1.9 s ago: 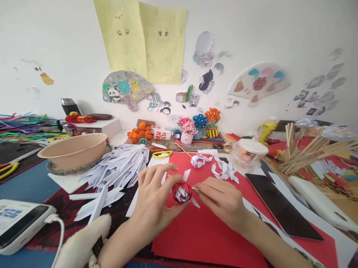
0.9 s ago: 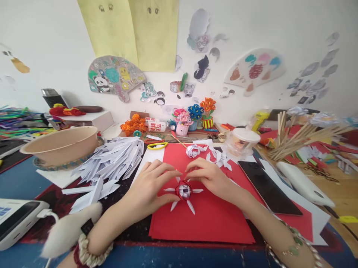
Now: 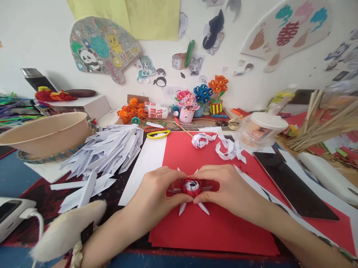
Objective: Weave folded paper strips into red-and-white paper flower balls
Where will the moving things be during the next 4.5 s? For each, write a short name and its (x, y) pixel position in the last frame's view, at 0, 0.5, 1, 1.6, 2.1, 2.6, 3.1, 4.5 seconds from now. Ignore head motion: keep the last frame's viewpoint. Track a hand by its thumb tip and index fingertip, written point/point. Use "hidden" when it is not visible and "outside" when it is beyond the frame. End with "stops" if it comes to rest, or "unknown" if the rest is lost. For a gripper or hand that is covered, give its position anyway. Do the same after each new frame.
left hand: (189, 197)/(190, 182) (191, 203)/(194, 186) (187, 197)/(190, 186) (184, 197)/(189, 187) (185, 194)/(187, 185) (182, 191)/(187, 182) (181, 187)/(184, 182) (184, 194)/(186, 182)
right hand: (194, 199)/(192, 192) (196, 196)/(188, 194) (201, 189)/(193, 184) (196, 192)/(190, 184) (194, 194)/(189, 182) (193, 191)/(189, 178) (192, 191)/(190, 177) (195, 198)/(187, 172)

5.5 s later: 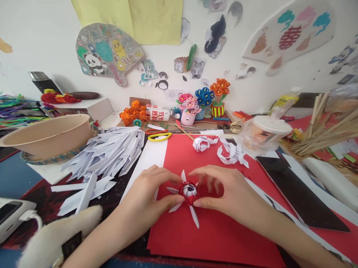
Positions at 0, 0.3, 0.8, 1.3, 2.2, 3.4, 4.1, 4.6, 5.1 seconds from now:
red-and-white woven paper flower ball: (189, 192) (185, 184) (192, 182) (187, 181) (187, 179) (187, 174) (189, 174) (190, 171) (191, 170)
left hand: (181, 196)/(186, 187) (171, 183)/(180, 173) (181, 198)/(172, 209) (187, 197)/(178, 214) (191, 206)/(185, 212) (176, 185)/(181, 191) (177, 183)/(183, 188) (178, 185)/(178, 191) (182, 188)/(179, 193)
right hand: (193, 204)/(188, 179) (197, 201)/(189, 168) (203, 174)/(201, 184) (194, 195)/(198, 191) (196, 191)/(197, 183) (197, 180)/(197, 177) (197, 180)/(197, 185) (196, 181)/(201, 180) (201, 179)/(206, 189)

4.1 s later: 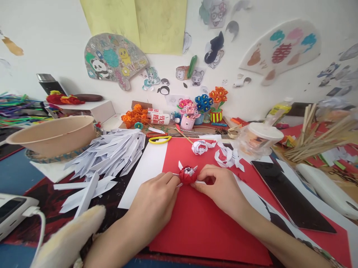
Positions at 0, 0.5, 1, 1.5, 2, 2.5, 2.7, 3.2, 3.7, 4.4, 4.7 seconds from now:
red-and-white woven paper flower ball: (187, 176) (189, 173) (190, 172) (191, 175) (187, 171) (188, 173) (188, 166) (191, 164) (188, 170) (188, 162) (186, 163)
left hand: (176, 184)/(181, 189) (176, 186)/(176, 192) (181, 189)/(177, 194) (170, 188)/(175, 197) (179, 188)/(175, 193) (170, 181)/(171, 190) (169, 176)/(171, 181) (170, 176)/(172, 179) (183, 186)/(178, 191) (175, 179)/(174, 180) (191, 182)/(182, 185)
right hand: (195, 182)/(195, 186) (194, 183)/(198, 182) (199, 181)/(203, 191) (201, 179)/(207, 187) (198, 177)/(205, 181) (200, 180)/(201, 185) (207, 170)/(202, 175) (210, 168)/(205, 171) (200, 169)/(196, 171) (194, 171)/(195, 173) (196, 169)/(194, 169)

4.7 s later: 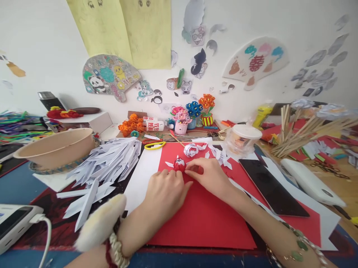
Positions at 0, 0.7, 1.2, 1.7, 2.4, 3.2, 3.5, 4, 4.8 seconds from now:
red-and-white woven paper flower ball: (179, 165) (184, 166) (190, 170) (190, 170) (189, 169) (191, 168) (190, 170) (189, 169) (187, 164)
left hand: (184, 183)/(176, 186) (180, 173)/(178, 186) (184, 179)/(183, 193) (184, 181)/(182, 196) (183, 180)/(183, 192) (185, 182)/(185, 196) (186, 182)/(184, 199) (184, 180)/(181, 200) (190, 188)/(188, 198)
right hand: (188, 170)/(186, 171) (187, 172)/(186, 157) (187, 178)/(186, 154) (188, 178)/(186, 152) (194, 169)/(196, 168) (192, 166)/(194, 167) (194, 168)/(194, 171) (195, 171)/(197, 173) (187, 180)/(191, 189)

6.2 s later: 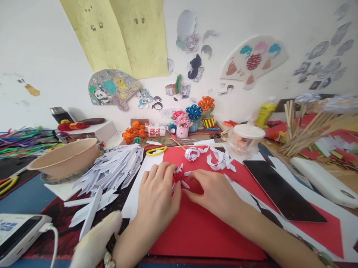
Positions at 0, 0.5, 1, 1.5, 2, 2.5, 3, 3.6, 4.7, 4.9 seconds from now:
red-and-white woven paper flower ball: (178, 175) (178, 173) (178, 173) (178, 174) (178, 174) (183, 164) (183, 166) (182, 173) (182, 174) (179, 174)
left hand: (175, 181)/(178, 171) (175, 179)/(177, 167) (177, 178)/(178, 167) (174, 180)/(178, 169) (176, 180)/(178, 168) (181, 181)/(181, 175) (180, 176)/(185, 173) (181, 186)/(180, 194) (183, 188)/(180, 197) (182, 189)/(177, 199)
right hand: (188, 188)/(191, 185) (189, 180)/(188, 188) (188, 179)/(187, 184) (189, 181)/(184, 185) (190, 181)/(185, 186) (193, 169)/(193, 175) (193, 169)/(193, 174) (192, 176)/(196, 180) (190, 187)/(195, 197) (190, 186)/(191, 191)

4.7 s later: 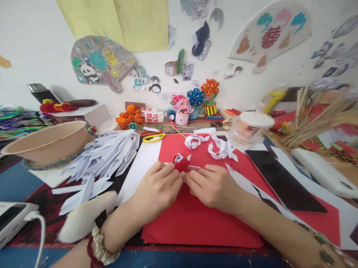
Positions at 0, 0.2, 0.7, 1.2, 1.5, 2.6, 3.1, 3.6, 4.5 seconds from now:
left hand: (183, 178)/(179, 186) (181, 179)/(176, 188) (180, 182)/(178, 186) (179, 184)/(179, 185) (180, 183)/(179, 187) (179, 174)/(181, 180) (173, 172)/(179, 174) (173, 172)/(181, 176) (182, 174)/(185, 176)
right hand: (191, 177)/(194, 186) (190, 175)/(190, 180) (189, 180)/(193, 188) (187, 180)/(191, 187) (189, 182)/(191, 188) (188, 176)/(186, 180) (190, 171)/(187, 174) (193, 172)/(192, 177) (191, 170)/(189, 177)

